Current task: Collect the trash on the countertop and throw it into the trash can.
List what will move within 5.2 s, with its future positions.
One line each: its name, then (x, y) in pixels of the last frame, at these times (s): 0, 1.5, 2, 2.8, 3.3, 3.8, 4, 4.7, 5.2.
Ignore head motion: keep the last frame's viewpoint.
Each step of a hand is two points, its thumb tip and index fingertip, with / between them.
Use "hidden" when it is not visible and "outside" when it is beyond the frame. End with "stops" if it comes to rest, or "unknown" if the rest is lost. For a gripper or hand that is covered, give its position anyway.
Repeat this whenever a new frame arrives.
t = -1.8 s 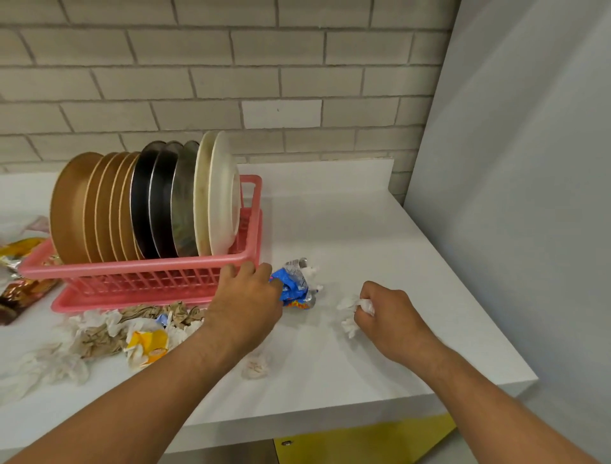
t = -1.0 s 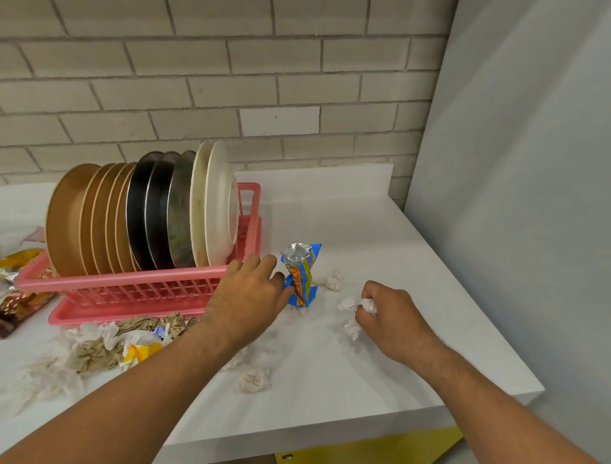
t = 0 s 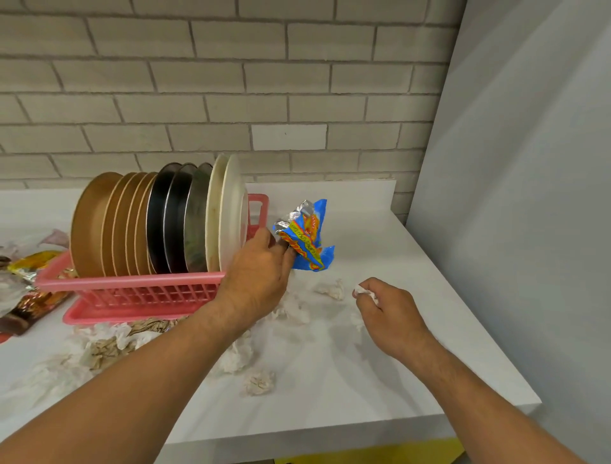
blue foil snack wrapper: (305, 237) (135, 371) outside outside outside outside outside stops
crumpled white tissue: (364, 298) (220, 408) outside outside outside stops
left hand: (285, 256)/(291, 251) (99, 371)/(78, 368) outside outside outside outside outside (192, 453)/outside (198, 356)/(206, 356)
right hand: (362, 292)/(355, 301) (182, 365)/(179, 387) outside outside outside outside outside (322, 450)/(316, 461) (317, 378)/(316, 367)

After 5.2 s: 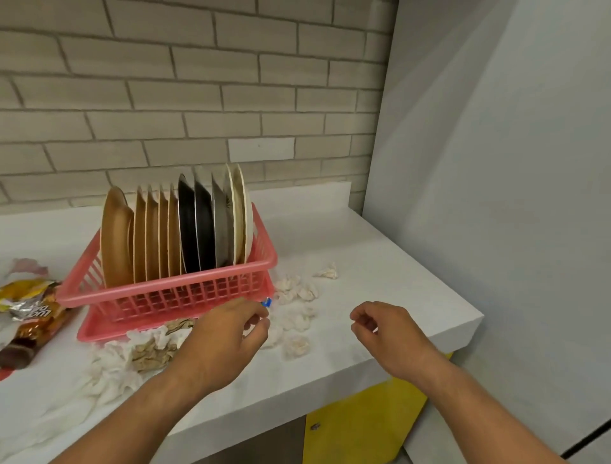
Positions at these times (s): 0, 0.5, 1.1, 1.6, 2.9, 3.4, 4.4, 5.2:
small white tissue scrap: (327, 273) (327, 273) (337, 275) hidden (280, 410) outside hidden hidden
crumpled white tissue: (296, 289) (296, 289) (307, 290) hidden hidden hidden outside outside
left hand: (269, 318)/(273, 319) (283, 291)/(286, 287) (284, 282)/(303, 266) (295, 266)/(310, 249) (231, 376)/(204, 417) outside outside outside
right hand: (354, 321)/(349, 316) (331, 272)/(334, 263) (347, 275)/(329, 273) (310, 283)/(311, 273) (288, 382)/(275, 388) outside outside outside

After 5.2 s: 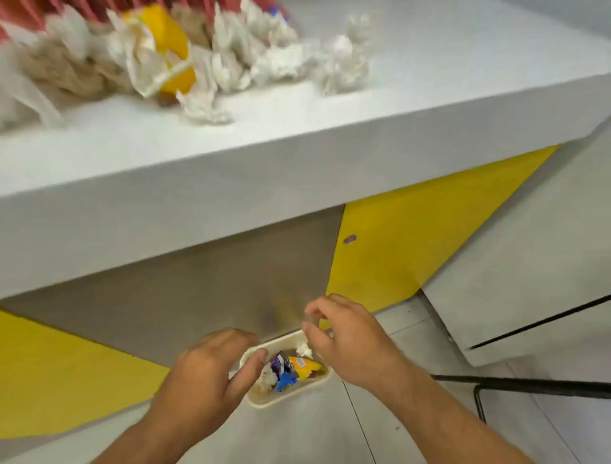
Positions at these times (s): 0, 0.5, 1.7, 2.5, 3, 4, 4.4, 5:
crumpled white tissue: (355, 31) (355, 31) (355, 31) outside hidden hidden hidden hidden
small white tissue ball: (342, 67) (342, 67) (342, 67) (342, 67) (342, 67) (290, 73) (335, 43) (349, 206)
right hand: (303, 321)/(303, 313) (446, 19)/(424, 24) (358, 9)/outside outside (417, 48)/(386, 35) (268, 58)/(291, 65) (334, 22)/(313, 36) (322, 196)/(290, 202)

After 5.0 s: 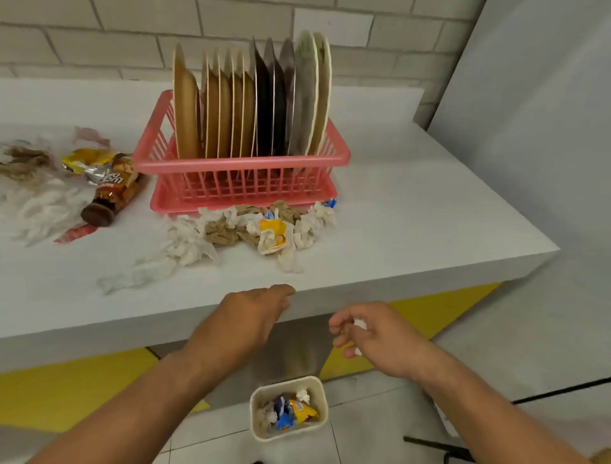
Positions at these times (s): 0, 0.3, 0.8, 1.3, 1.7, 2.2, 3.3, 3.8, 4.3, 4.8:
small white tissue ball: (359, 330) (370, 376) (312, 397) (284, 407) hidden hidden hidden hidden hidden hidden
white tissue wad: (322, 214) (322, 214) (322, 214) (322, 214) (322, 214) (322, 214) (322, 214) (322, 214) (341, 216) (346, 181)
left hand: (290, 302)/(298, 282) (307, 372)/(282, 383) (281, 407)/(265, 428) (264, 420)/(251, 433) (288, 414)/(289, 403) (302, 404)/(298, 403) (290, 214)/(294, 210) (301, 207)/(302, 201) (346, 207)/(337, 191) (357, 179)/(350, 178)
right hand: (346, 324)/(331, 328) (350, 370)/(358, 390) (332, 409)/(338, 433) (279, 417)/(281, 395) (302, 408)/(301, 397) (324, 393)/(321, 382) (340, 225)/(340, 215) (326, 214)/(322, 208) (384, 212)/(374, 211) (392, 207)/(379, 203)

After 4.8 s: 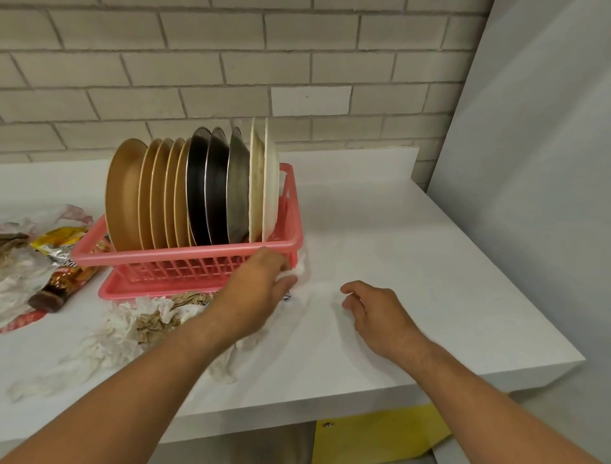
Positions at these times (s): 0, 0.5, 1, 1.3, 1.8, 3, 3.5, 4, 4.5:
small blue candy wrapper: (286, 297) (280, 295) (317, 302) hidden hidden hidden hidden hidden hidden
white tissue wad: (295, 269) (213, 263) hidden hidden hidden hidden hidden hidden hidden
crumpled white tissue: (254, 323) (254, 323) (254, 323) (254, 323) (254, 323) (282, 401) hidden hidden hidden
left hand: (297, 274)/(292, 270) (212, 276)/(223, 289) (210, 268)/(222, 269) (189, 268)/(178, 303) (184, 281)/(171, 305) (166, 373)/(140, 411) outside outside outside
right hand: (352, 297)/(340, 289) (280, 294)/(284, 299) (328, 297)/(322, 293) (285, 290)/(300, 314) (260, 287)/(268, 304) (255, 364)/(290, 417) outside outside outside

